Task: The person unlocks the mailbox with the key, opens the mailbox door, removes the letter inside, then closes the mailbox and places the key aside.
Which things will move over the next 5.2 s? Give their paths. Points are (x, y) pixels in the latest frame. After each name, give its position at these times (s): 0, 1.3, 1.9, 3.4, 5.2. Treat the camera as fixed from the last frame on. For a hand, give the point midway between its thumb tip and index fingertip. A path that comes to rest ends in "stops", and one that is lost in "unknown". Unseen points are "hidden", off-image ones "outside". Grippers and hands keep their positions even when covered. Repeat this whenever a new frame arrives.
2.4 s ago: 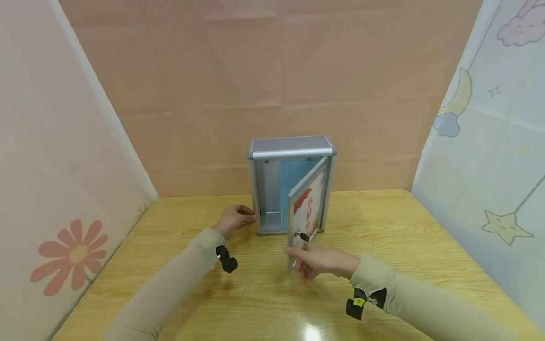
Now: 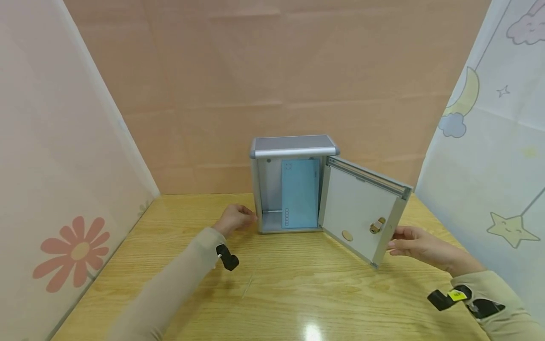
light blue envelope: (300, 193) (302, 197) (283, 208) (233, 242) (241, 248)
left hand: (260, 221) (289, 202) (262, 214) (219, 244) (259, 209)
right hand: (395, 239) (394, 241) (394, 240) (393, 241) (370, 253)

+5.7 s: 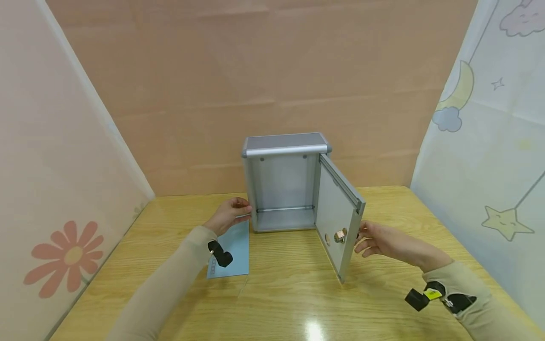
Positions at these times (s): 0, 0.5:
right hand: (362, 234) (344, 242)

